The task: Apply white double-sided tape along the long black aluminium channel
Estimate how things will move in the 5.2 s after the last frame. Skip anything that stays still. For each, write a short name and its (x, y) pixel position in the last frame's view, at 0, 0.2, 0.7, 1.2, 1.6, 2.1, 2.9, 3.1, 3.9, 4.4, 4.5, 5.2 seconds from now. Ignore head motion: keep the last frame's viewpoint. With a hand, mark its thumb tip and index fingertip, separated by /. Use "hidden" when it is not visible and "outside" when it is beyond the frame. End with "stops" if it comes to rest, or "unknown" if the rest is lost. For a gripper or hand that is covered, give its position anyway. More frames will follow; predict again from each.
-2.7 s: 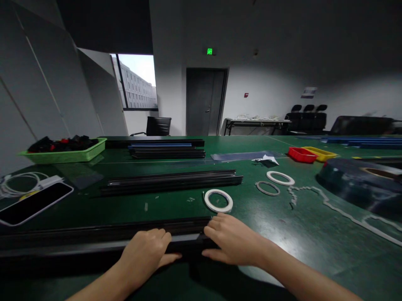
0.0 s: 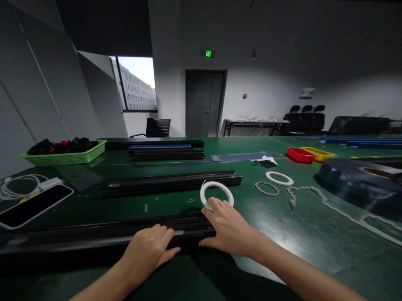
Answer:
long black aluminium channel: (107, 242) (116, 239) (144, 235) (166, 232) (179, 224) (184, 224) (188, 217) (192, 216) (206, 221) (207, 222) (207, 221) (225, 216)
white double-sided tape roll: (217, 196) (230, 195) (221, 201) (219, 208) (220, 216) (217, 210) (214, 197) (214, 197) (215, 197) (218, 191) stops
left hand: (173, 244)/(170, 239) (173, 241)/(169, 237) (172, 244)/(167, 241) (172, 240)/(164, 236) (176, 233)/(164, 224) (176, 232)/(166, 222) (182, 219)/(179, 198) (181, 217)/(178, 192) (183, 235)/(189, 208) (174, 279)/(192, 224) (174, 282)/(191, 224) (168, 217)/(179, 211)
right hand: (201, 245)/(204, 217) (218, 242)/(221, 219) (215, 223)/(223, 220) (219, 224)/(224, 227) (222, 235)/(232, 239) (218, 224)/(219, 229) (212, 218)/(201, 215) (211, 221)/(204, 219) (212, 239)/(214, 220) (215, 236)/(216, 215) (215, 235)/(217, 214) (218, 233)/(222, 215)

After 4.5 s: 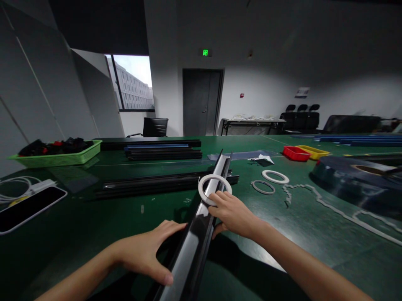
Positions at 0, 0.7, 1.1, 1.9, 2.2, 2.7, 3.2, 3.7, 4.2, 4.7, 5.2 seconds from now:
long black aluminium channel: (201, 222) (219, 216) (234, 223) (239, 227) stops
white double-sided tape roll: (215, 190) (217, 190) (212, 201) (214, 206) (205, 206) (192, 226) (193, 226) (192, 227) (193, 227) (194, 213) (198, 223)
left hand: (166, 285)/(185, 224) (161, 218)/(173, 211) (158, 216)/(167, 210) (164, 216)/(166, 224) (165, 215)/(170, 211) (167, 220)/(175, 214) (168, 219)/(171, 219) (169, 219)/(172, 220) (169, 219)/(167, 221) (152, 205)/(150, 210) (144, 216)/(143, 221)
right hand: (210, 235)/(212, 214) (213, 233)/(217, 215) (211, 246)/(216, 229) (211, 246)/(220, 233) (206, 239)/(216, 234) (196, 261)/(207, 252) (195, 261)/(207, 254) (196, 262)/(209, 254) (196, 263)/(209, 254) (206, 226)/(191, 222) (205, 221)/(192, 219)

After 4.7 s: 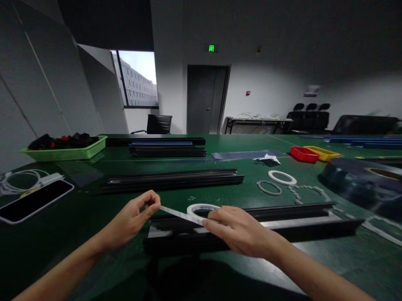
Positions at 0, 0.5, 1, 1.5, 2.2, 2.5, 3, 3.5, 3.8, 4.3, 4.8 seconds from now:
white double-sided tape roll: (203, 214) (207, 224) (208, 227) hidden hidden hidden hidden hidden hidden hidden hidden
left hand: (160, 203)/(157, 209) (151, 214)/(150, 220) (151, 226)/(150, 233) (150, 225)/(148, 232) (148, 225)/(149, 230) (149, 224)/(149, 228) (146, 225)/(145, 225) (160, 231)/(150, 234) (167, 247)/(158, 233) (167, 244)/(160, 234) (167, 244)/(162, 235)
right hand: (216, 228)/(201, 223) (215, 222)/(201, 220) (214, 228)/(210, 232) (210, 227)/(208, 232) (206, 226)/(208, 231) (207, 225)/(208, 229) (206, 225)/(207, 230) (206, 224)/(208, 227) (205, 223)/(208, 227) (204, 224)/(207, 229) (217, 220)/(215, 224)

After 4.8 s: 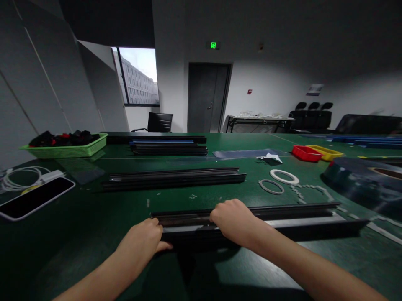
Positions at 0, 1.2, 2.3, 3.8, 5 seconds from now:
long black aluminium channel: (254, 226) (251, 227) (239, 228) (240, 227) (233, 227)
left hand: (170, 242)/(165, 233) (164, 240)/(163, 228) (153, 241)/(151, 236) (167, 240)/(163, 230) (160, 239)/(155, 229)

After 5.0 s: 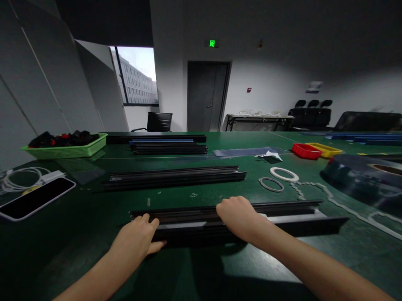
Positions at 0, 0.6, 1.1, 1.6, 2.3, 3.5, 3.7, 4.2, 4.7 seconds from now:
long black aluminium channel: (234, 224) (233, 225) (227, 225) (221, 225) (221, 226) (214, 226) stops
left hand: (162, 237)/(157, 227) (169, 237)/(163, 228) (160, 237)/(158, 230) (154, 238)/(148, 233) (153, 239)/(153, 227) (154, 238)/(153, 232) (151, 239)/(150, 236) (155, 238)/(145, 231) (153, 238)/(148, 228)

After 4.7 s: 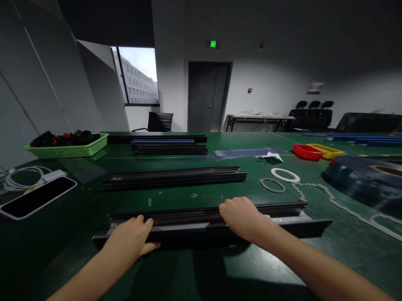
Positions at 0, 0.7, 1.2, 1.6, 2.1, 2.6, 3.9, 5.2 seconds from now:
long black aluminium channel: (214, 227) (214, 227) (214, 227) (213, 226) (207, 227) (207, 228) (205, 228) (189, 229)
left hand: (155, 238)/(149, 228) (158, 241)/(155, 230) (167, 239)/(165, 230) (166, 241)/(164, 233) (155, 240)/(153, 233) (155, 237)/(148, 231) (155, 242)/(160, 228) (150, 239)/(152, 235)

